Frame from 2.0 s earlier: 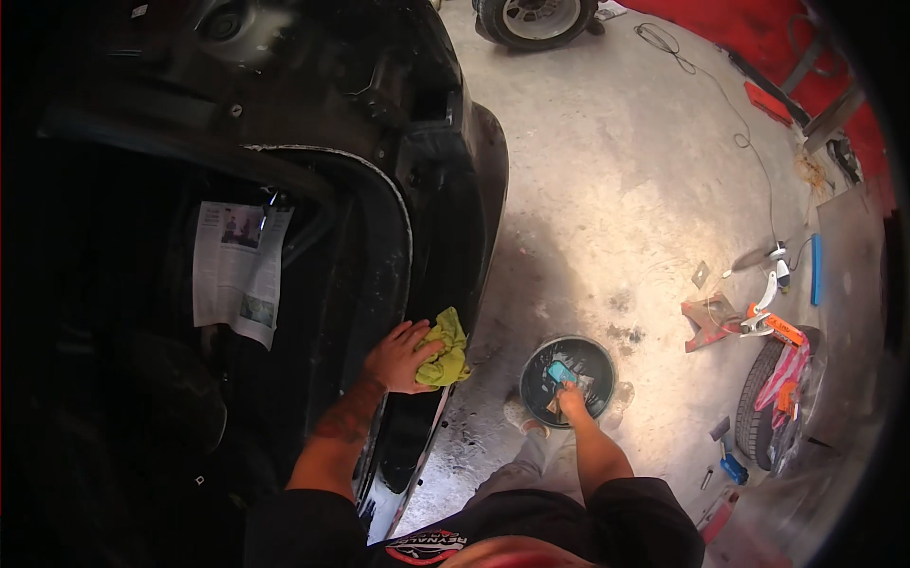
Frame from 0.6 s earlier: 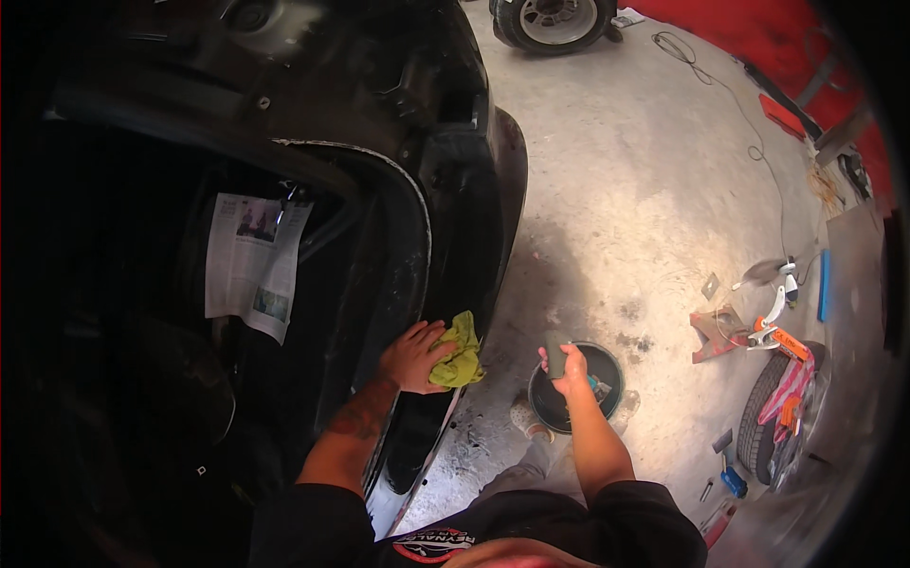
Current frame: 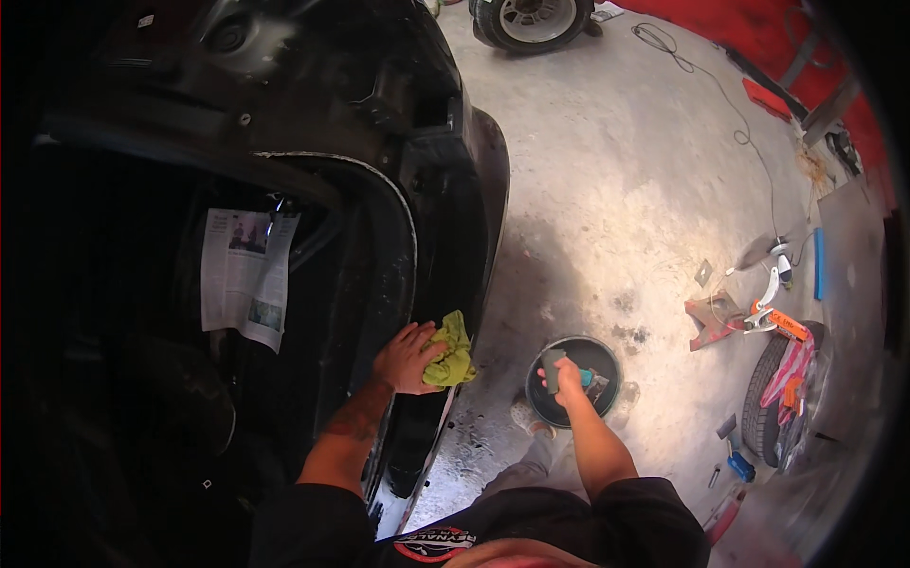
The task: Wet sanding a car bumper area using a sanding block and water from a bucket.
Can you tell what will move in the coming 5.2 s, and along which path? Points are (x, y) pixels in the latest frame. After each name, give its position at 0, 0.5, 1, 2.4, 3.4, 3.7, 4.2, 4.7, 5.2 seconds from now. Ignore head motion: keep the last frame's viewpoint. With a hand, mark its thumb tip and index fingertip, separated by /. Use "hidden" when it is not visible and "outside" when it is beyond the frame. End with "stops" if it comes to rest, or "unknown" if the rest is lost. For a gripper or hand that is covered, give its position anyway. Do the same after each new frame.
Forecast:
yellow-green cloth: (449, 352) (448, 353) (446, 366) (456, 355) (447, 369) (453, 362) (455, 356) (460, 351) (447, 371)
dark gray sanding block: (553, 369) (519, 319) (421, 251) (423, 173) (419, 253) (426, 230) (446, 216) (457, 181) (428, 270)
right hand: (553, 359)/(547, 353) (521, 331)/(516, 309) (418, 265)/(430, 230) (421, 195)/(432, 153) (417, 285)/(427, 233) (432, 258)/(433, 207) (439, 233)/(449, 195) (451, 189)/(461, 163) (424, 289)/(434, 252)

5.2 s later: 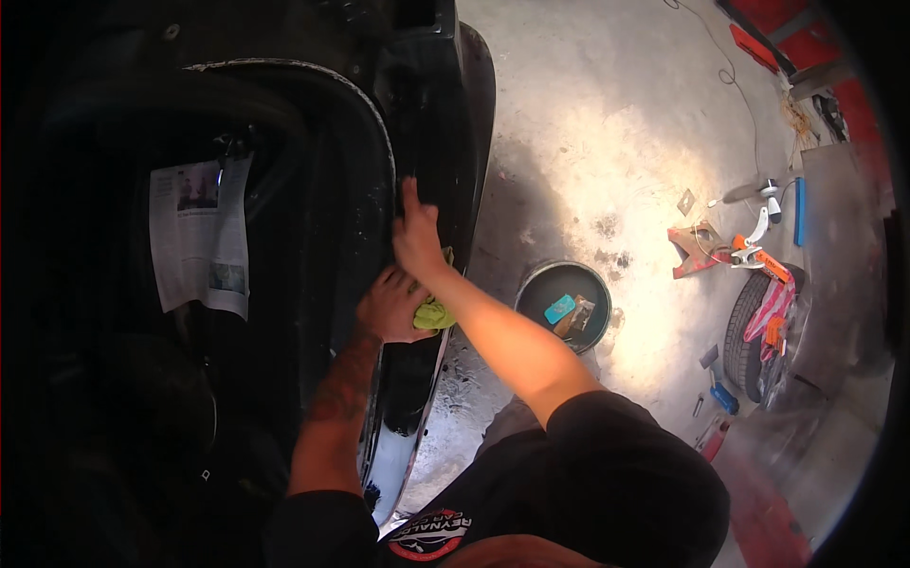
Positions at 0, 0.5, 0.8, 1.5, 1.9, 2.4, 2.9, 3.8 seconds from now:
yellow-green cloth: (434, 310) (440, 323) (427, 384) (425, 410) (425, 414) (424, 409) (431, 385) (397, 496)
dark gray sanding block: (402, 197) (396, 188) (392, 268) (395, 275) (390, 352) (404, 313) (410, 262) (375, 422)
left hand: (429, 328)/(432, 278) (446, 348)/(436, 307) (442, 403)/(416, 380) (439, 424)/(411, 405) (435, 426)/(408, 405) (431, 420)/(411, 405) (433, 406)/(417, 384) (401, 507)/(387, 491)
right hand: (400, 220)/(408, 176) (395, 205)/(398, 167) (386, 287)/(399, 245) (390, 294)/(404, 253) (407, 363)/(393, 327) (422, 309)/(406, 287) (426, 274)/(407, 249) (375, 427)/(379, 404)

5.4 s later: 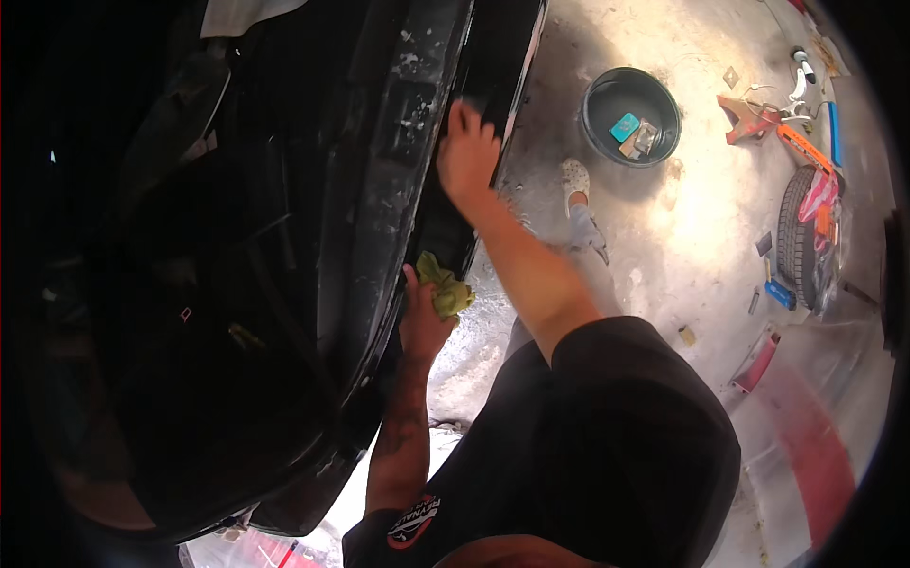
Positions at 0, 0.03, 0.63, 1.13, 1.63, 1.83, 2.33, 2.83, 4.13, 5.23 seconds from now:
yellow-green cloth: hidden hidden (440, 293) (439, 296) (416, 332) (414, 340) (413, 339) (412, 341) (422, 340) (411, 359)
dark gray sanding block: (468, 115) (465, 126) (463, 124) (444, 182) (427, 237) (441, 190) (443, 181) (446, 185) (420, 290) (419, 285)
right hand: (448, 143)/(455, 104) (445, 151)/(452, 112) (446, 152)/(447, 115) (482, 34)/(482, 9) (414, 264)/(418, 229) (421, 210)/(431, 176) (423, 200)/(433, 167) (428, 207)/(435, 171) (427, 304)/(414, 278) (409, 282)/(417, 280)

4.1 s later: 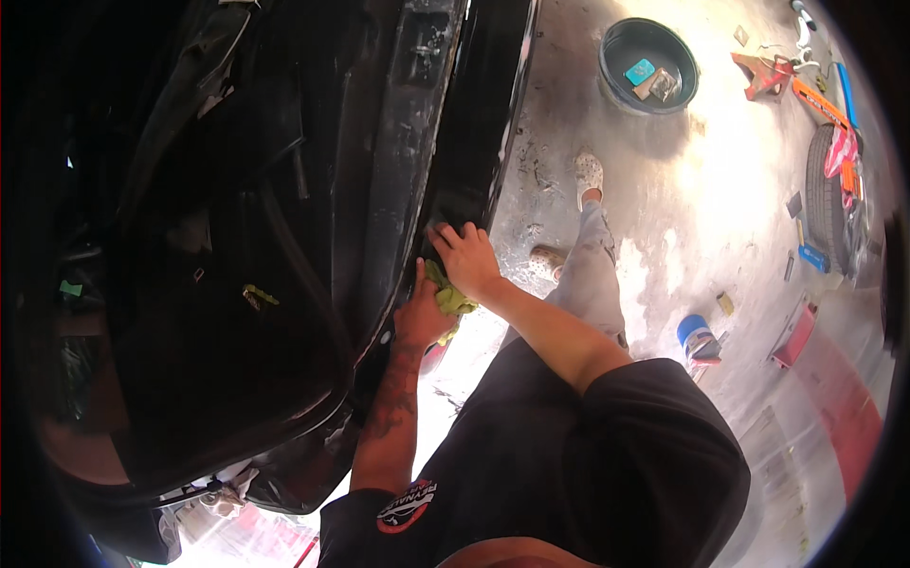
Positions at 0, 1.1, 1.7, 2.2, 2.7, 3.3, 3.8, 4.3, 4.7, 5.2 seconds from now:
yellow-green cloth: (448, 293) (436, 317) (439, 307) (470, 217) (489, 175) (494, 183) (493, 179) (494, 181) (489, 184) (475, 218)
dark gray sanding block: (444, 234) (442, 230) (458, 180) (514, 79) outside outside (506, 44) outside (498, 32) (789, 167)
left hand: (452, 313)/(435, 284) (441, 338)/(425, 314) (437, 332)/(424, 307) (471, 232)/(457, 197) (492, 180)/(470, 140) (495, 193)/(471, 152) (495, 191)/(473, 159) (490, 199)/(475, 171) (491, 197)/(473, 163) (479, 226)/(459, 191)
right hand: (452, 249)/(437, 221) (431, 227)/(440, 225) (442, 179)/(452, 172) (512, 40)/(503, 45) outside outside (494, 29)/(506, 28) outside (488, 28)/(465, 1) (780, 125)/(773, 123)

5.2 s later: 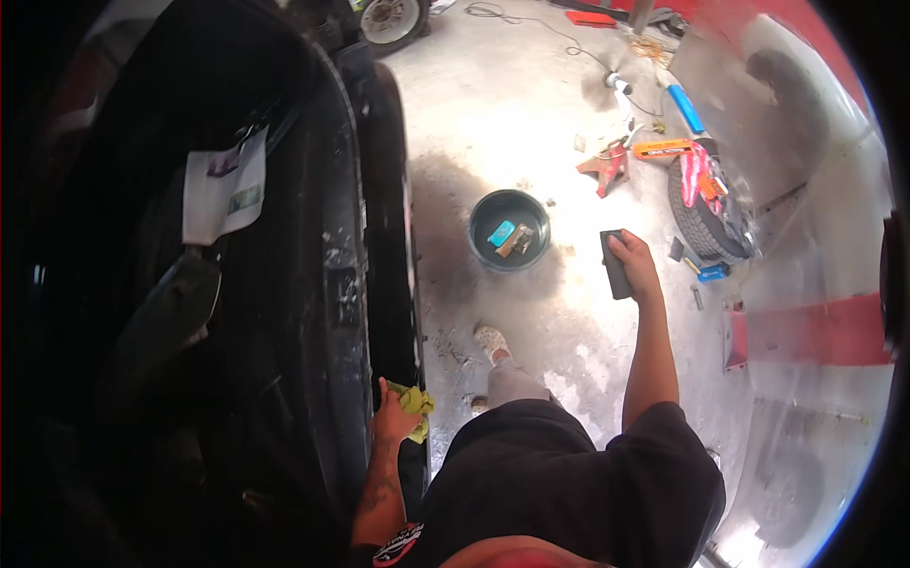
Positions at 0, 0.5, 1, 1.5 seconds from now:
yellow-green cloth: (415, 408) (424, 486) (423, 494) (400, 419)
dark gray sanding block: (617, 264) (390, 320) (389, 370) (436, 286)
left hand: (420, 413)/(397, 391) (428, 490)/(399, 475) (427, 498)/(390, 486) (405, 426)/(377, 407)
right hand: (598, 241)/(594, 241) (382, 293)/(391, 290) (382, 350)/(386, 344) (428, 266)/(436, 269)

